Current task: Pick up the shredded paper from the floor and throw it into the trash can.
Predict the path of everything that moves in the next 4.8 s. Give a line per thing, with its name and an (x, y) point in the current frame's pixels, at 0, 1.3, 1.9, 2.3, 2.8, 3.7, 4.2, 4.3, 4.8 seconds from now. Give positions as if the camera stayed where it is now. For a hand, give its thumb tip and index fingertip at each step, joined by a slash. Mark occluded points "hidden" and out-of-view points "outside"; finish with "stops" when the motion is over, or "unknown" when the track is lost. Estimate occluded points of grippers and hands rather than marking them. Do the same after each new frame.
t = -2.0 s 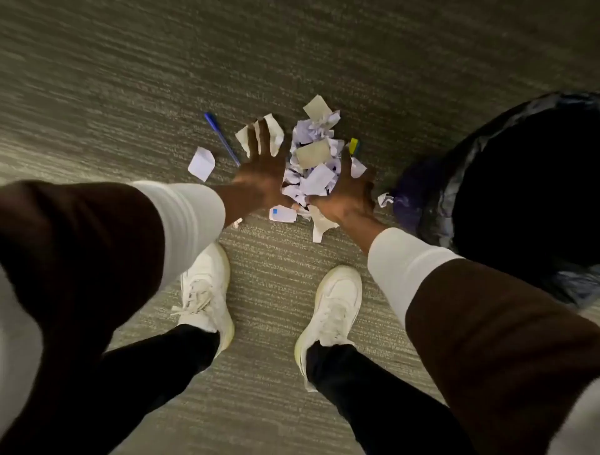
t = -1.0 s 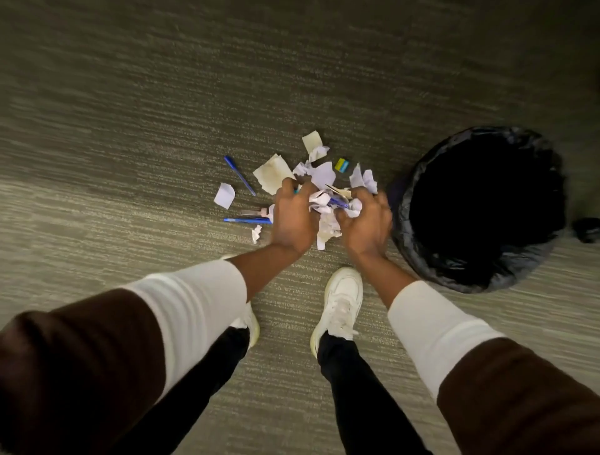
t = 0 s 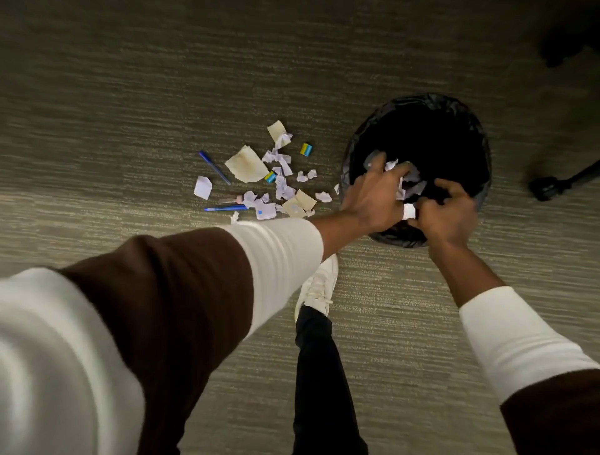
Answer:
bunch of torn white and beige paper: (401, 186) hidden hidden (391, 177) stops
cream napkin with paper scraps: (247, 164) (262, 171) (278, 189) (282, 196) (306, 187) (370, 173) (365, 175) stops
left hand: (397, 205)/(405, 169) (267, 209)/(250, 161) (255, 198)/(262, 189) (257, 205)/(266, 198) (287, 206)/(288, 201) (362, 208)/(361, 186) (256, 233)/(251, 206) (254, 225)/(249, 200) (273, 212)/(285, 160)
right hand: (421, 200)/(433, 183) (271, 213)/(291, 179) (286, 196)/(282, 173) (287, 206)/(292, 190) (307, 223)/(312, 199) (390, 209)/(408, 184) (286, 234)/(312, 208) (286, 229)/(312, 206) (297, 202)/(323, 182)

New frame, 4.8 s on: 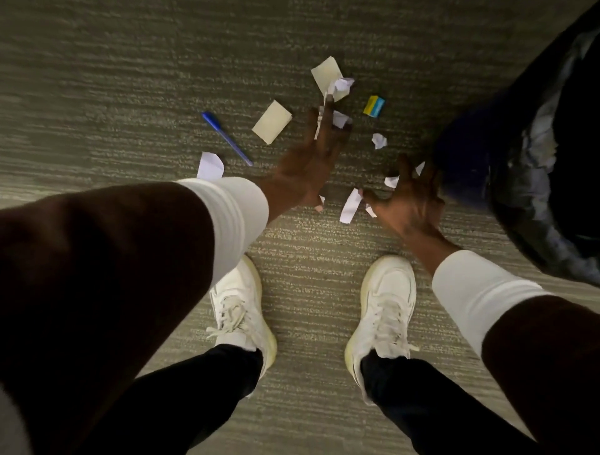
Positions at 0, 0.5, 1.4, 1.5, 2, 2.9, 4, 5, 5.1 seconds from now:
cluster of crumpled white paper: (333, 119) (331, 155) (332, 180) (336, 185) (493, 184) hidden hidden hidden hidden
white paper strip with crumpled scraps: (351, 205) (351, 206) (374, 209) (381, 217) (556, 243) outside hidden hidden hidden
small twisted white paper scrap: (257, 222) (257, 222) (257, 222) (257, 222) (257, 222) (257, 222) (264, 224) (280, 142) (281, 140)
small crumpled white paper scraps: hidden hidden hidden hidden hidden (421, 227) (375, 212) hidden hidden
left hand: (320, 208)/(342, 123) (310, 176)/(323, 157) (306, 192)/(318, 176) (313, 201)/(322, 183) (461, 229)/(457, 197) (383, 233)/(389, 237) (257, 225)/(251, 221) (267, 143)/(269, 136) (268, 140)/(270, 133)
right hand: (360, 192)/(402, 159) (355, 201)/(394, 180) (367, 209)/(372, 207) (373, 216)/(377, 220) (542, 244)/(540, 238) (524, 278)/(520, 271) (390, 228)/(387, 210) (369, 148)/(395, 108) (365, 145)/(391, 98)

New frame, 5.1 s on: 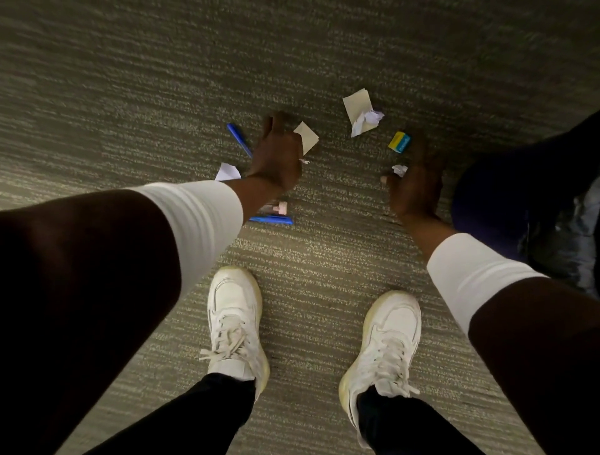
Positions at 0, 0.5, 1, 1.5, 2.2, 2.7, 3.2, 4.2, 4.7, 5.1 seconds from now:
yellow and blue eraser: (399, 142) (392, 148) (492, 171) outside hidden hidden hidden hidden hidden outside
white paper square: (228, 174) (228, 174) (228, 174) (228, 174) (228, 174) (228, 174) (232, 176) (474, 192) outside hidden
beige paper slip with crumpled white scrap: (361, 112) (361, 112) (361, 112) (361, 112) (361, 112) (361, 112) (354, 114) (543, 226) outside outside
beige paper slip: (306, 137) (303, 139) (373, 178) outside hidden hidden hidden hidden hidden hidden
small twisted white paper scrap: (305, 161) (307, 166) (371, 212) outside hidden hidden hidden hidden hidden hidden
small crumpled white paper ball: (399, 171) (402, 156) (447, 226) outside hidden hidden hidden hidden hidden hidden
small crumpled white paper scraps: hidden (391, 154) (436, 218) outside hidden hidden hidden hidden hidden hidden
left hand: (292, 160)/(294, 153) (292, 161)/(297, 159) (358, 216)/(366, 209) outside (433, 221)/(431, 225) (242, 192)/(231, 184) (230, 187)/(215, 171) (481, 211)/(461, 209) outside (533, 260)/(534, 276)
right hand: (387, 177)/(418, 137) (391, 157)/(393, 154) (432, 226)/(434, 217) outside (533, 199)/(528, 188) (359, 139)/(378, 124) (351, 126)/(368, 115) (530, 246)/(543, 243) outside outside

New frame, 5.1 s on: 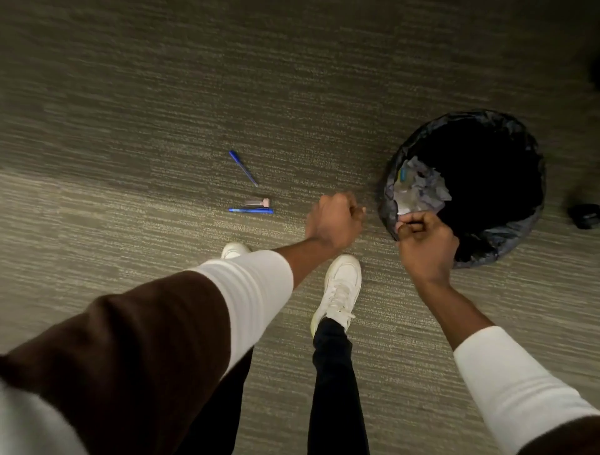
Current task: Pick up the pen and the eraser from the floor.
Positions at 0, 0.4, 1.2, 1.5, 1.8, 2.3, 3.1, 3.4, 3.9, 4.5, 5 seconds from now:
blue ballpoint pen: (244, 168) (244, 168) (244, 168) (244, 168) (244, 168) (244, 168) (247, 173) (263, 188) (283, 228) (329, 195) (464, 278)
blue ballpoint pen: (251, 211) (251, 211) (254, 210) (246, 209) (242, 199) (225, 169) (241, 170) (254, 187) (271, 232) (336, 208) (577, 348)
clear stick eraser with pink cap: (260, 203) (260, 203) (252, 199) (230, 203) (221, 207) (215, 213) (211, 215) (221, 209) (215, 206) (233, 188) (256, 172)
left hand: (359, 211)/(356, 216) (281, 210)/(279, 213) (245, 204)/(244, 193) (228, 206)/(224, 200) (224, 210)/(216, 205) (218, 217)/(211, 215) (216, 219)/(208, 217) (227, 213)/(218, 213) (222, 213)/(211, 209) (252, 207)/(228, 197) (291, 222)/(237, 201)
right hand: (403, 225)/(401, 223) (323, 224)/(317, 222) (278, 214)/(279, 210) (264, 213)/(267, 201) (266, 208)/(267, 200) (235, 163)/(241, 159) (245, 176)/(250, 167) (258, 189)/(262, 182) (285, 222)/(283, 214) (337, 166)/(334, 137) (502, 232)/(522, 142)

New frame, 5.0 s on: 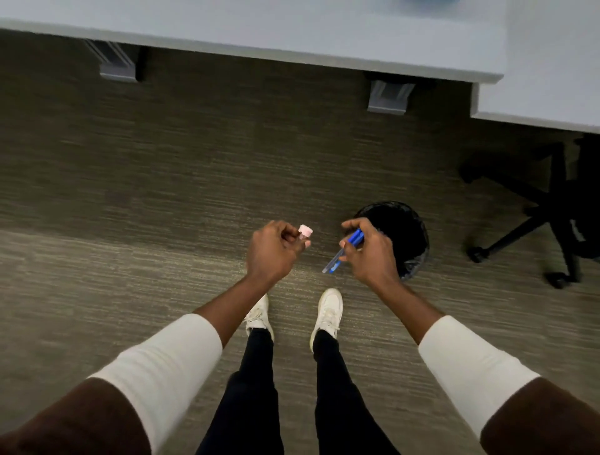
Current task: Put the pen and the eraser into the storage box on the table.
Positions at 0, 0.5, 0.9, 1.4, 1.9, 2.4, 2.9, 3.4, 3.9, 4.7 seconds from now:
blue ballpoint pen: (341, 251) (382, 248) (385, 224) (381, 92) outside outside outside outside stops
blue ballpoint pen: (347, 253) (386, 250) (387, 228) (385, 105) outside outside outside stops
clear stick eraser with pink cap: (303, 234) (337, 236) (333, 206) (325, 62) outside outside outside outside outside outside
left hand: (309, 242)/(298, 239) (343, 248)/(331, 243) (339, 221)/(327, 216) (330, 79)/(319, 67) outside outside outside outside outside outside
right hand: (346, 242)/(345, 227) (392, 239)/(391, 223) (400, 214)/(396, 200) (394, 74)/(398, 57) outside outside outside outside outside outside

